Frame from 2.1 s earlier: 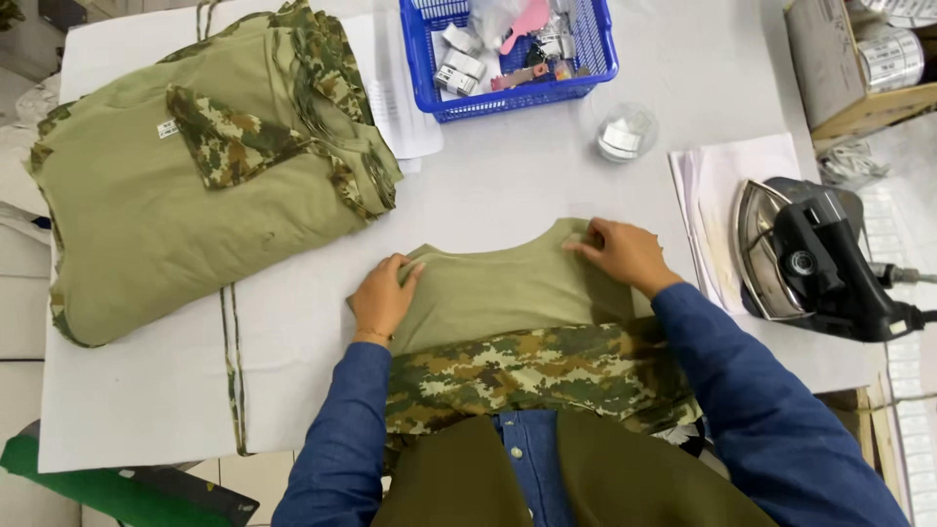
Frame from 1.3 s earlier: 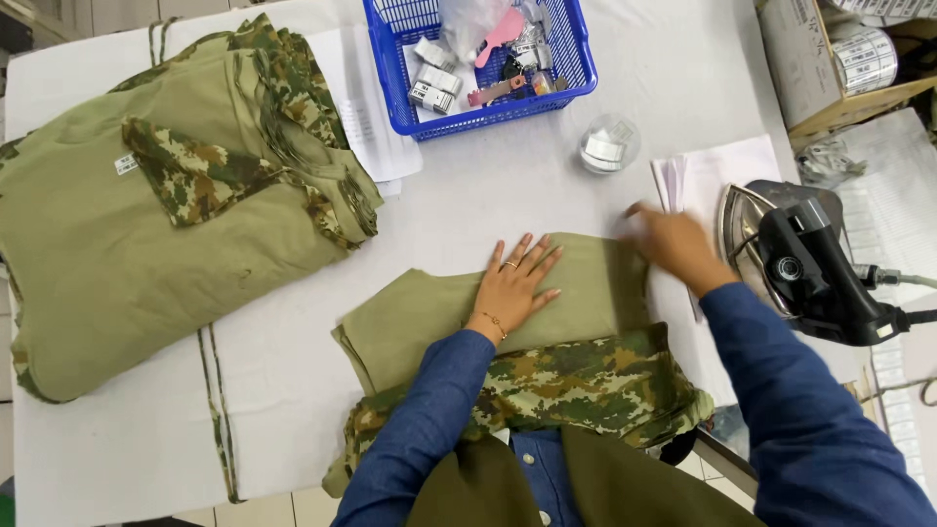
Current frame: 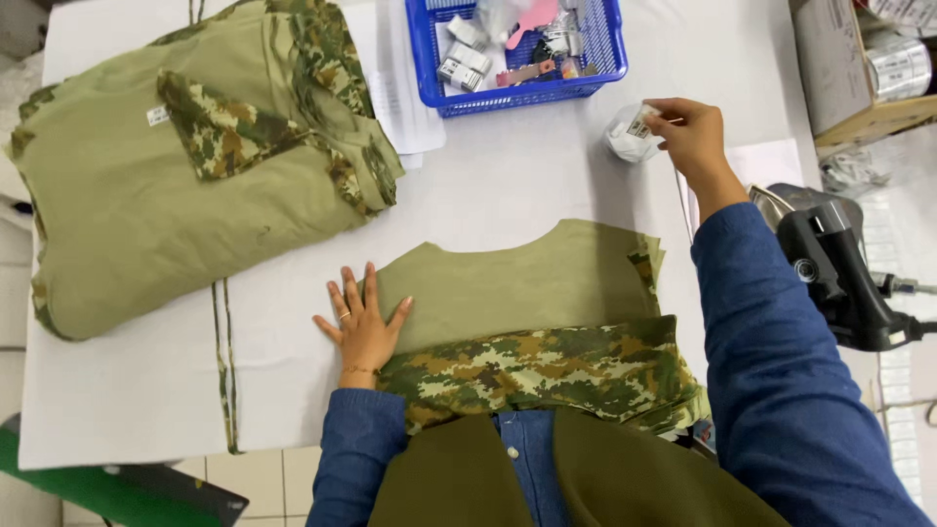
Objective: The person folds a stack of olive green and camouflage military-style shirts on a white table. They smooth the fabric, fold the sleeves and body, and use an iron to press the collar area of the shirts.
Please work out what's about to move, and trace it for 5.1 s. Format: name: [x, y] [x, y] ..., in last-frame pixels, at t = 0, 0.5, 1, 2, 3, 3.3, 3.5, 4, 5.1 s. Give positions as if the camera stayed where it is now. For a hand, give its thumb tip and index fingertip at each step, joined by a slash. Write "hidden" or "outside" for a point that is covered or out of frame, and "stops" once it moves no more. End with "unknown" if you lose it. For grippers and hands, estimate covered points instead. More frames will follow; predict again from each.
black steam iron: [827, 274] [827, 274] [827, 274] [827, 274] [827, 274] [809, 258] [652, 271] [614, 268] [808, 273]
small white size label: [641, 122] [498, 300] [508, 296] stops
left hand: [409, 305]/[369, 271] [489, 308]/[454, 273] [494, 309]/[437, 262] [492, 305]/[439, 264] [445, 293]/[400, 263] [369, 297]/[339, 272] [367, 296]/[341, 273] [344, 301]/[333, 277] [478, 398]/[486, 387]
right hand: [643, 122]/[646, 114] [516, 302]/[513, 288] [519, 309]/[525, 289] [543, 252]/[553, 238] [698, 239]/[724, 227] [778, 223]/[829, 210] [617, 285]/[624, 268] [565, 286]/[591, 268] [543, 400]/[547, 391]

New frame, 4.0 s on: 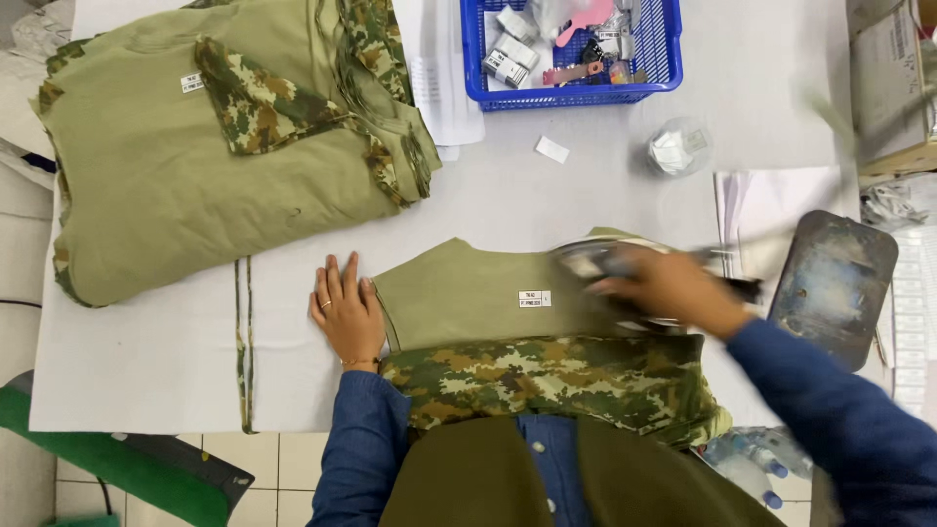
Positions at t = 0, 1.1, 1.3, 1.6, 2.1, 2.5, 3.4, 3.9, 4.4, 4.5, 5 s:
black steam iron: [644, 281] [837, 304] stops
olive and camouflage shirt panel: hidden [530, 378] [541, 386] [543, 377] [536, 343] [534, 292] stops
small white size label: [552, 148] [552, 148] [552, 148] [552, 148] [552, 148] [552, 148] [547, 139] [538, 295] [535, 300] [534, 308] [526, 300]
left hand: [366, 287]/[357, 262] [495, 398]/[503, 388] [532, 408]/[528, 394] [537, 404]/[523, 377] [433, 330]/[425, 323] [437, 273]/[423, 274] [463, 293]/[434, 253] [454, 291]/[421, 255] [497, 310]/[477, 268] [495, 308]/[474, 267] [506, 306]/[450, 269]
right hand: [595, 294]/[620, 279] [559, 406]/[564, 397] [562, 411]/[571, 404] [560, 374]/[565, 372] [659, 325]/[647, 303] [638, 264]/[638, 254] [548, 167]/[547, 151] [553, 298]/[549, 286] [543, 312]/[548, 304] [539, 315]/[544, 306] [543, 309]/[570, 297]

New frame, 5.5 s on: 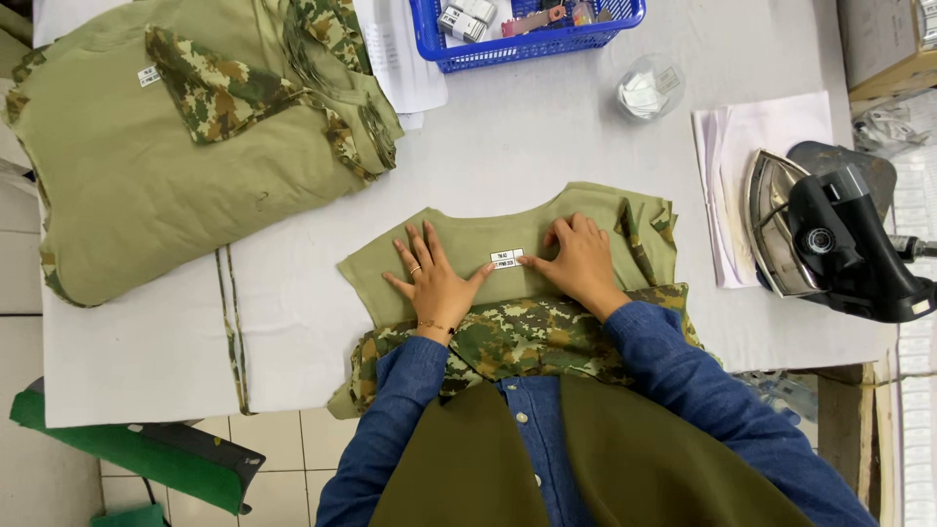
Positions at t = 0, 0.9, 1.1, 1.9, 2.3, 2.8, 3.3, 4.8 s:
black steam iron: [832, 239] [833, 224] [679, 227] [801, 225] [824, 236] stops
olive and camouflage shirt panel: hidden hidden hidden hidden hidden [510, 312] [508, 260] [501, 259]
left hand: [490, 273]/[428, 229] [370, 261]/[333, 236] [366, 260]/[333, 236] [346, 268]/[332, 245] [404, 293]/[394, 274] [436, 321]/[440, 305] [416, 245]/[401, 246] [451, 254]/[423, 217]
right hand: [524, 269]/[552, 253] [811, 184]/[848, 177] [654, 230]/[668, 219] [773, 165]/[794, 163] [664, 274]/[658, 259] [591, 326]/[581, 300] [612, 226]/[606, 206] [673, 83]/[686, 82]

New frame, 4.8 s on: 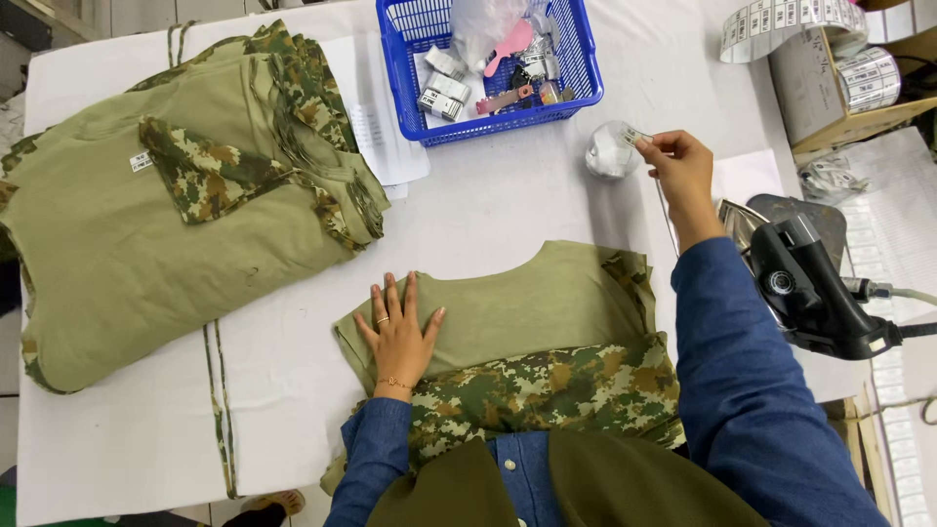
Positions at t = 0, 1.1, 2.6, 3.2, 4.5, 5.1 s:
black steam iron: [798, 285] [798, 285] [547, 303] [795, 299] stops
olive and camouflage shirt panel: hidden hidden hidden hidden [498, 402] [516, 414]
small white size label: [634, 136] [489, 314] hidden [491, 323] stops
left hand: [443, 317]/[414, 283] [474, 330]/[415, 288] [350, 330]/[326, 308] [385, 341]/[368, 322] [437, 434]/[442, 421] [488, 439]/[486, 423]
right hand: [637, 151]/[648, 150] [503, 318]/[525, 305] [498, 341]/[517, 302] [710, 289]/[757, 261] [554, 413]/[550, 401] [552, 414]/[551, 409]

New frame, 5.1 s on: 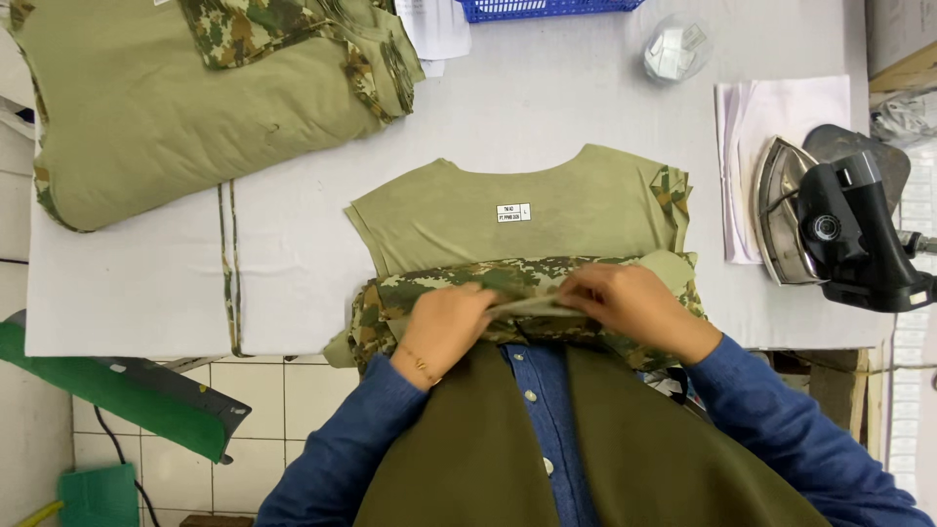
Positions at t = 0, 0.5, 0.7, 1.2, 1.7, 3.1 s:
olive and camouflage shirt panel: [527, 305] [544, 299] [536, 297] [524, 216] [514, 208] [518, 215]
left hand: [496, 323]/[496, 310] [486, 315]/[502, 303] [431, 313]/[448, 297] [427, 165]/[418, 172] [585, 215]/[593, 181] [469, 219]/[442, 177]
right hand: [566, 304]/[565, 301] [626, 310]/[610, 297] [636, 321]/[639, 321] [619, 161]/[618, 153] [623, 204]/[632, 167] [646, 108]/[645, 83]

